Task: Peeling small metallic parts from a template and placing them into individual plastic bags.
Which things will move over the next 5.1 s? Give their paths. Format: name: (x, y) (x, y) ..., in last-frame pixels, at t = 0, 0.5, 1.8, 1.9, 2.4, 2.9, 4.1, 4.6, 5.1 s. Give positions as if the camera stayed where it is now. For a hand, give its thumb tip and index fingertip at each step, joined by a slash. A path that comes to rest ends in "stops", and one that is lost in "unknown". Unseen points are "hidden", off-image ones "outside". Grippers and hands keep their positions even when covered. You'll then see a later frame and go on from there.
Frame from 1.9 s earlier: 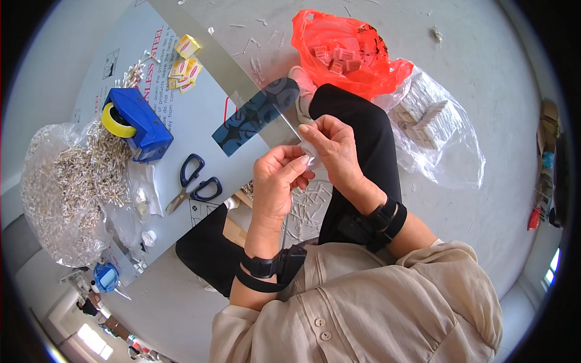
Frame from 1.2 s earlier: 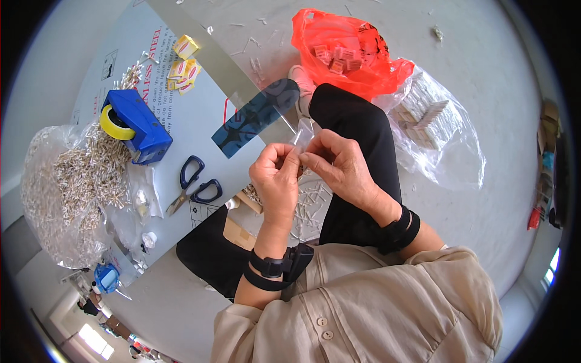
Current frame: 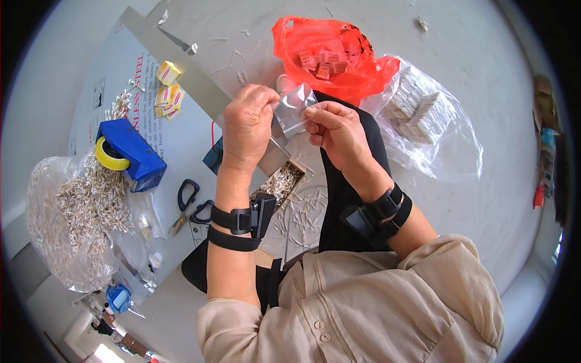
small clear zip bag: (294, 110) (310, 129) (311, 163) (309, 166) (317, 172) (320, 147) (293, 85) (291, 87) (288, 93)
left hand: (274, 101)/(273, 96) (305, 143)/(304, 148) (309, 180)/(309, 184) (309, 181)/(308, 186) (319, 186)/(312, 190) (298, 163)/(306, 154) (266, 85)/(270, 78) (267, 90)/(268, 85) (265, 99)/(266, 90)
right hand: (310, 109)/(312, 114) (319, 141)/(321, 148) (314, 189)/(316, 189) (315, 183)/(317, 184) (318, 179)/(317, 185) (309, 171)/(318, 168) (288, 98)/(288, 102) (288, 103)/(288, 107) (276, 110)/(278, 113)

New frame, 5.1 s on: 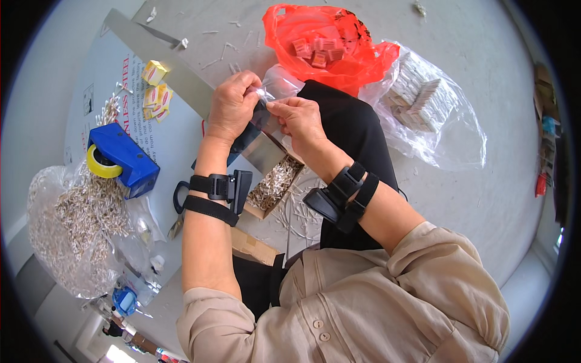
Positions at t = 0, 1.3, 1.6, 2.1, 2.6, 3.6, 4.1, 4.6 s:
small clear zip bag: (280, 85) (277, 86) (273, 88) (269, 96) (267, 102) stops
dark blue patterned film template: (251, 126) (234, 140) (238, 139) (243, 137) (248, 135) (248, 133) hidden hidden
left hand: (255, 93)/(256, 83) (216, 161)/(210, 148) (217, 162)/(212, 143) (223, 156)/(219, 137) (227, 153)/(223, 138) (229, 152)/(227, 135) unknown
right hand: (268, 104)/(270, 107) (274, 102)/(277, 108) (271, 106)/(275, 113) (267, 121)/(278, 129) (262, 135)/(273, 139) (261, 130)/(273, 137) (260, 134)/(272, 141) (262, 128)/(269, 137)

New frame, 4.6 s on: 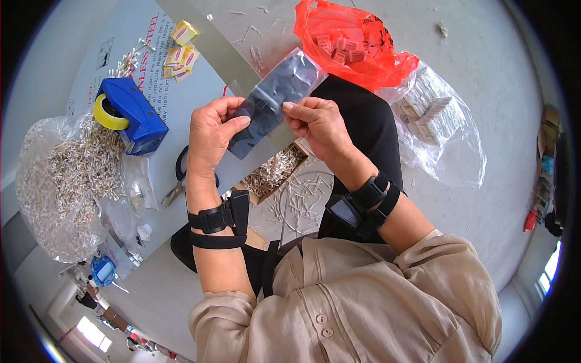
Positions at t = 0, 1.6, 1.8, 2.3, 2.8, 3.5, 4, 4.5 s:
small clear zip bag: (290, 81) (285, 84) (283, 84) (281, 88) (271, 92) (271, 90) (273, 88) (275, 87)
dark blue patterned film template: hidden (265, 108) (263, 110) (263, 111) (252, 112) (252, 108) stops
right hand: (285, 104)/(289, 114) (286, 104)/(288, 116) (284, 101)/(284, 115) (281, 107)/(283, 119) (293, 85)/(296, 89) (290, 84)/(293, 89) (293, 116)/(308, 85) (279, 177)/(275, 118)

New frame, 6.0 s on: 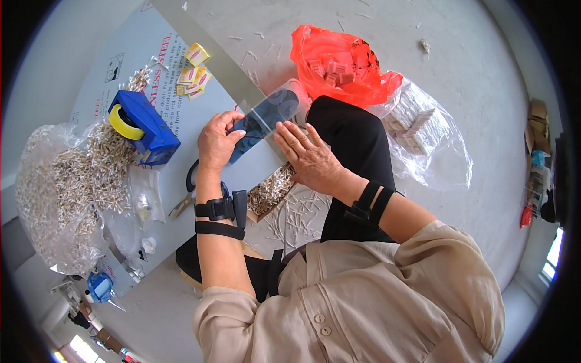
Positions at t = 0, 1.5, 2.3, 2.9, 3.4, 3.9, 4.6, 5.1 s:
right hand: (294, 178)/(279, 135) (288, 109)/(294, 112) (289, 102)/(294, 108) (288, 104)/(295, 110) (287, 106)/(294, 108) (287, 105)/(293, 108) (288, 106)/(293, 107) (296, 97)/(297, 102)

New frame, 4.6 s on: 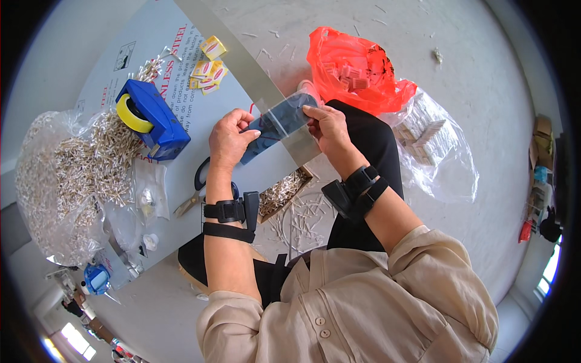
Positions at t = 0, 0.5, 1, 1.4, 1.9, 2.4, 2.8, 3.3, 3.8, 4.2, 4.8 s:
small clear zip bag: (292, 113) (297, 108) (321, 53) (232, 87) (227, 87) stops
dark blue patterned film template: (273, 126) (273, 126) (274, 125) (270, 131) (270, 130) (271, 128) (274, 126) (293, 138) (312, 158) (303, 159) (304, 168)
right hand: (304, 108)/(309, 109) (313, 99)/(313, 105) (339, 52)/(331, 57) (247, 62)/(243, 70) (286, 109)/(290, 104) (291, 121)/(297, 114) (299, 109)/(305, 93) (304, 156)/(305, 159) (322, 167)/(329, 178) (316, 188)/(317, 186) (309, 185)/(312, 188)

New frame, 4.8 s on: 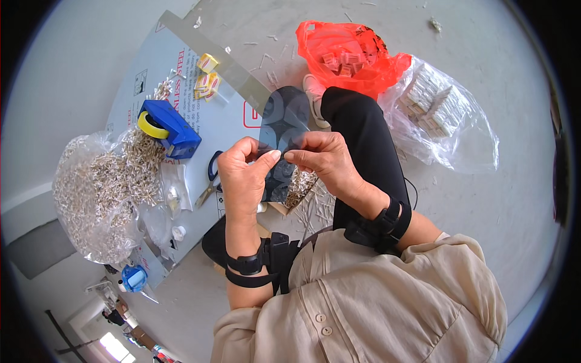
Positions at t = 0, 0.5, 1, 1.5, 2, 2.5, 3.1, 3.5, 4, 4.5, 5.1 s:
dark blue patterned film template: (281, 143) (296, 166) (283, 164) (273, 156) (273, 152) (269, 158) (278, 151) (274, 151) (286, 152) stops
left hand: (276, 153)/(269, 156) (269, 166)/(271, 161) (242, 162)/(255, 173) (276, 163)/(267, 180) (267, 171)/(265, 176) (268, 167)/(266, 174) (268, 166)/(267, 172) (268, 166)/(268, 173) (278, 168)/(276, 169) (276, 167)/(277, 171) (272, 167)/(274, 172)
right hand: (287, 157)/(292, 160) (299, 158)/(293, 148) (305, 154)/(295, 147) (291, 159)/(293, 163) (287, 156)/(304, 168) (286, 159)/(291, 168) (291, 146)/(290, 159) (293, 147)/(292, 158) (288, 161)/(294, 160) (290, 163)/(293, 160) (286, 166)/(288, 161)

